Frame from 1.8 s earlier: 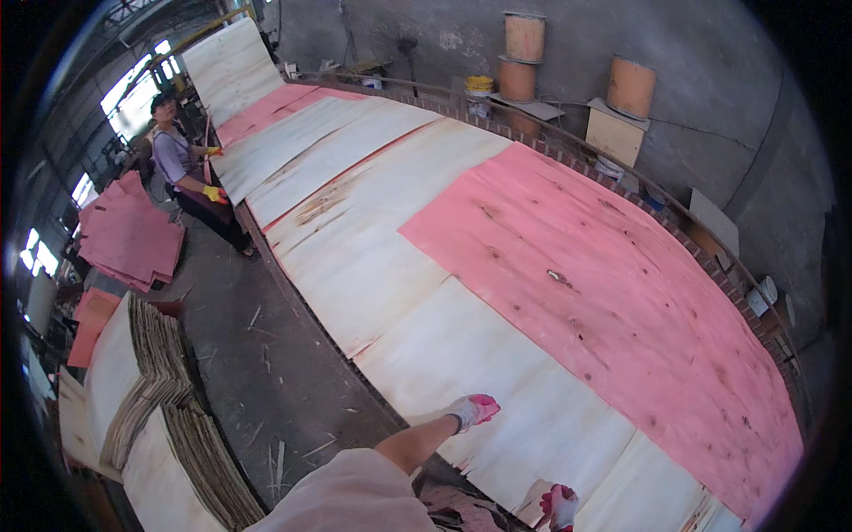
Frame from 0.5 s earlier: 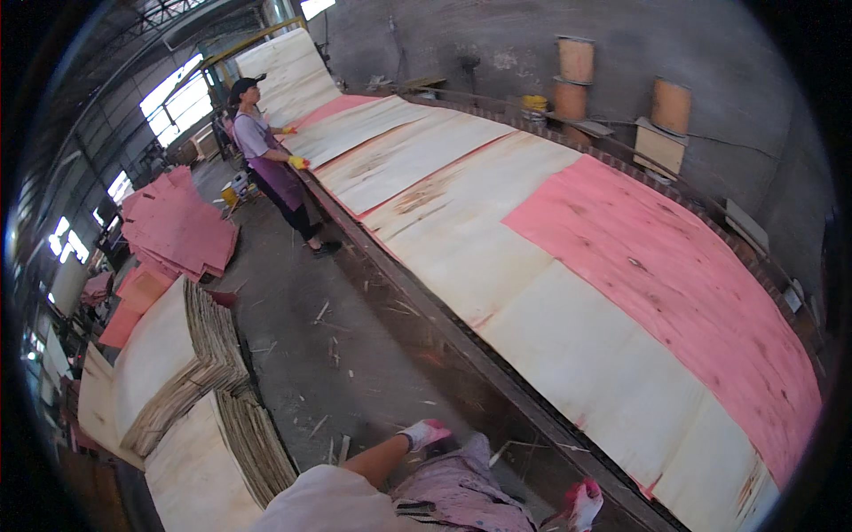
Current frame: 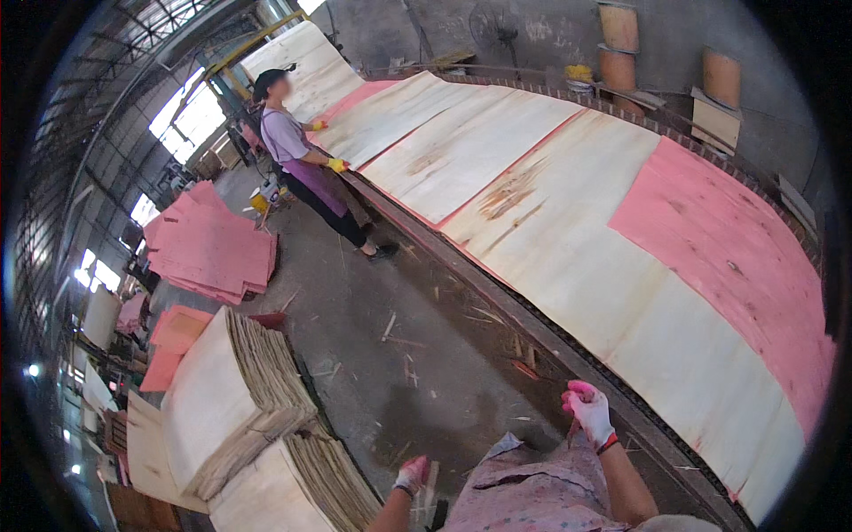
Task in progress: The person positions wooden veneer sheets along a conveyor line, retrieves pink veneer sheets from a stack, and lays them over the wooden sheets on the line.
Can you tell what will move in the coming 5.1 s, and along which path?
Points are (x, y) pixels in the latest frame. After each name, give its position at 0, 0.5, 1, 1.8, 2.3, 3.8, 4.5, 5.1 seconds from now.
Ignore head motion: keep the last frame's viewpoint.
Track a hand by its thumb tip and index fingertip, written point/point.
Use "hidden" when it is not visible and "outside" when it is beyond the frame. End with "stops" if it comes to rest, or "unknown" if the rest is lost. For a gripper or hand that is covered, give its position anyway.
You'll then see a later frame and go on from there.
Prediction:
small metal scraper tool: (572, 423) (515, 319) hidden hidden (497, 290) (546, 312) (476, 256) (451, 227)
left hand: (424, 456)/(426, 461) (396, 434)/(402, 442) (374, 313)/(376, 316) (392, 261)/(391, 267) (371, 278)/(372, 283) (387, 238)/(395, 231) (362, 224)/(365, 217) (284, 212)/(299, 203)
right hand: (574, 394)/(574, 386) (511, 289)/(514, 283) (478, 264)/(483, 259) (486, 273)/(490, 271) (513, 256)/(517, 256) (545, 287)/(553, 288) (489, 229)/(497, 221) (461, 199)/(468, 196)

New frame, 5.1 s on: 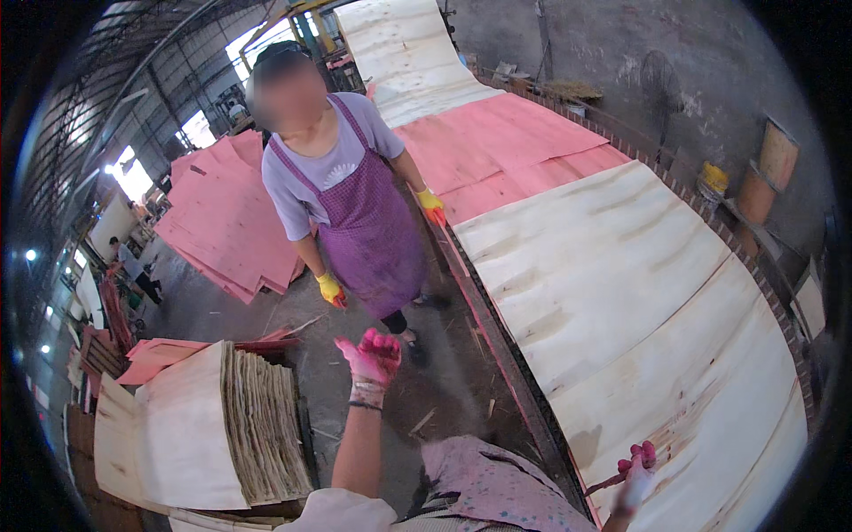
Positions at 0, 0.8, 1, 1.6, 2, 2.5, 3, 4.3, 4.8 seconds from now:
small metal scraper tool: (606, 483) (586, 440) (581, 412) (556, 379) (534, 334) (526, 316) (520, 302) (512, 286) (509, 274)
left hand: (340, 339)/(374, 333) (370, 366)/(370, 387) (381, 334)/(361, 356) (379, 307)/(387, 318) (390, 294)/(390, 306) (398, 287)/(399, 299) (402, 285)/(402, 297) (427, 253)/(423, 261) (413, 250)/(408, 252)
right hand: (639, 451)/(647, 443) (617, 430)/(633, 421) (610, 402)/(624, 392) (586, 368)/(599, 362) (564, 322)/(578, 322) (551, 302)/(564, 302) (545, 286)/(555, 287) (536, 268)/(546, 268) (530, 253)/(540, 254)

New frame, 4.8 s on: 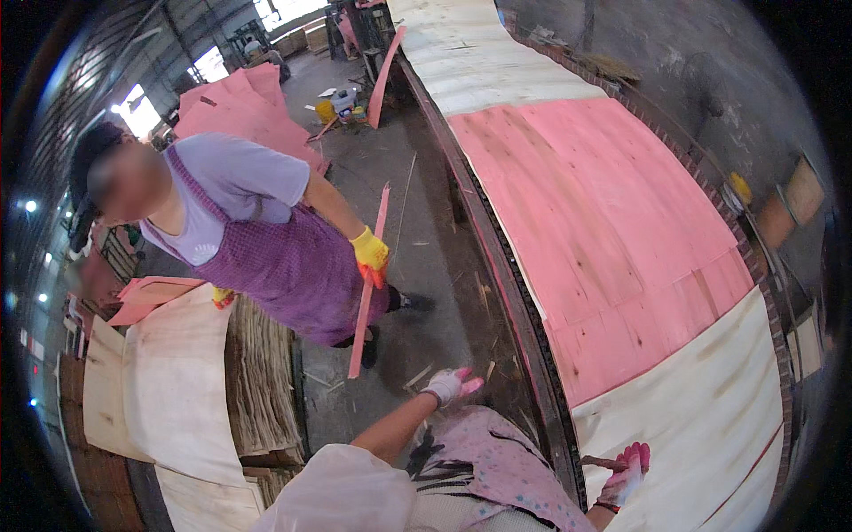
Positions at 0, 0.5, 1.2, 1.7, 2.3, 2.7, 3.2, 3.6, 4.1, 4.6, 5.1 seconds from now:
small metal scraper tool: (603, 463) (600, 454) (605, 444) (596, 445) (630, 436) (639, 416) (651, 381) (613, 294) (616, 238) (594, 263) (601, 320)
left hand: (481, 383)/(467, 367) (449, 373)/(440, 371) (423, 375)/(414, 377) (424, 367)/(423, 373) (425, 358)/(428, 366) (425, 341)/(426, 345) (512, 280)/(509, 259) (671, 322)/(694, 293) (705, 334)/(732, 316) (722, 386)/(741, 371) (702, 350)/(719, 332)
right hand: (639, 455)/(645, 445) (637, 445)/(645, 437) (643, 434)/(645, 430) (637, 439)/(637, 433) (672, 446)/(675, 440) unknown

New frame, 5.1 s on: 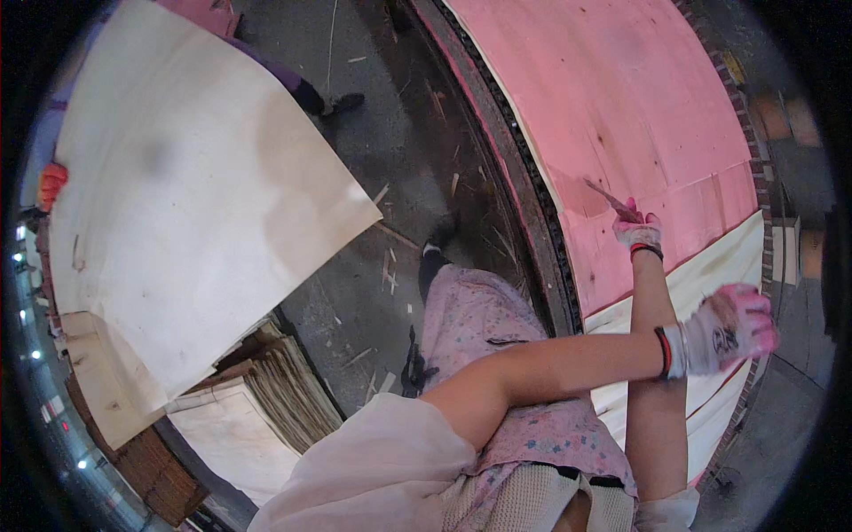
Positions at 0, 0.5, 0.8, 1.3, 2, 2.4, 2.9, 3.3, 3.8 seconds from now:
small metal scraper tool: (612, 201) (620, 200) (606, 187) (601, 208) (597, 220) (594, 227) (610, 239) (589, 358) (517, 417)
left hand: (744, 351)/(764, 346) (738, 386)/(761, 380) (718, 429)/(737, 424) (708, 409)/(727, 411) (688, 421)/(704, 425) (680, 430)/(699, 432) (640, 331)/(662, 327) (466, 286)/(474, 276) (468, 336)/(481, 329)
right hand: (648, 216)/(637, 207) (657, 222)/(649, 214) (643, 214)/(635, 203) (628, 237)/(617, 222) (615, 249)/(606, 229) (619, 253)/(610, 235) (630, 278)/(625, 265) (617, 376)/(617, 359) (546, 441)/(549, 431)

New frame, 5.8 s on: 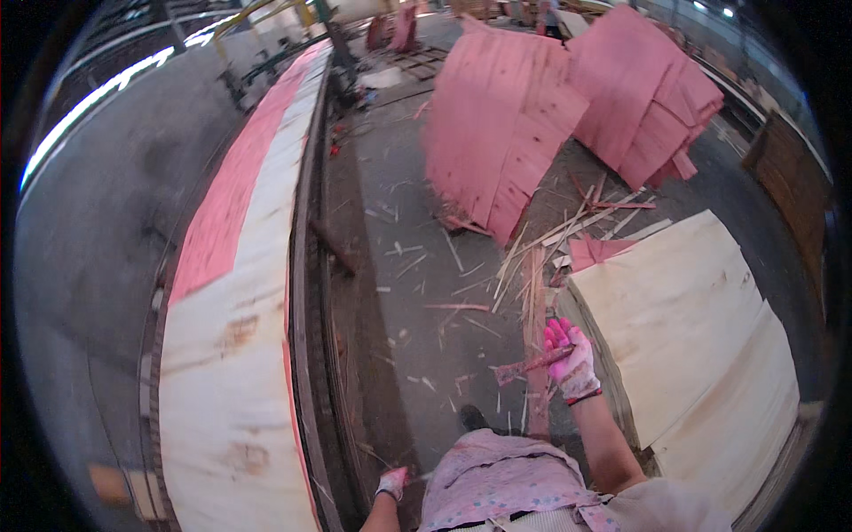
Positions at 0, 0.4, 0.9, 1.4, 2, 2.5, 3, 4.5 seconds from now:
small metal scraper tool: (530, 364) (530, 289) (491, 175) (476, 155) (518, 150) hidden hidden (248, 227)
pink veneer sheet: (477, 122) (477, 122) (477, 122) (477, 122) (505, 114) (507, 109) (459, 108) (248, 205)
left hand: (406, 469)/(403, 472) (425, 320)/(422, 316) (369, 327)/(369, 331) (368, 237)/(370, 243) (381, 241)/(380, 246) (414, 201)/(413, 207) (444, 138)/(444, 140) (240, 64)/(232, 56)
right hand: (576, 326)/(566, 320) (573, 261)/(567, 256) (522, 160)/(516, 159) (500, 139)/(503, 143) (526, 129)/(541, 132) (503, 125)/(509, 127) (452, 113)/(453, 113) (250, 200)/(245, 200)

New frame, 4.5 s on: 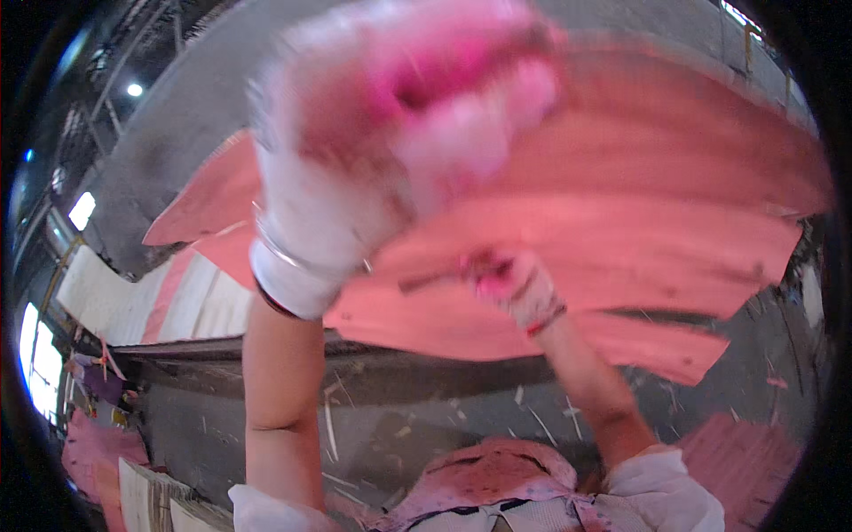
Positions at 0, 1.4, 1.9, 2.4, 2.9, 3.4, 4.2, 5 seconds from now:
small metal scraper tool: (437, 278) (475, 275) (460, 280) (475, 264) (488, 255) (495, 255) (491, 267) (489, 266)
pink veneer sheet: (546, 226) (427, 216) (429, 219) (420, 219) (405, 234) (409, 236) (397, 247) (430, 225)
left hand: (505, 98)/(513, 34) (372, 286)/(385, 286) (358, 279)/(368, 278) (375, 276)/(382, 277) (394, 267)/(400, 280) (391, 261)/(399, 274) (389, 285)/(393, 282) (392, 277)/(395, 280)
right hand: (497, 254)/(486, 249) (496, 252)/(494, 254) (473, 260)/(473, 266) (488, 237)/(490, 243) (489, 228)/(482, 240) (495, 230)/(489, 241) (503, 231)/(498, 240) (505, 233)/(505, 240)

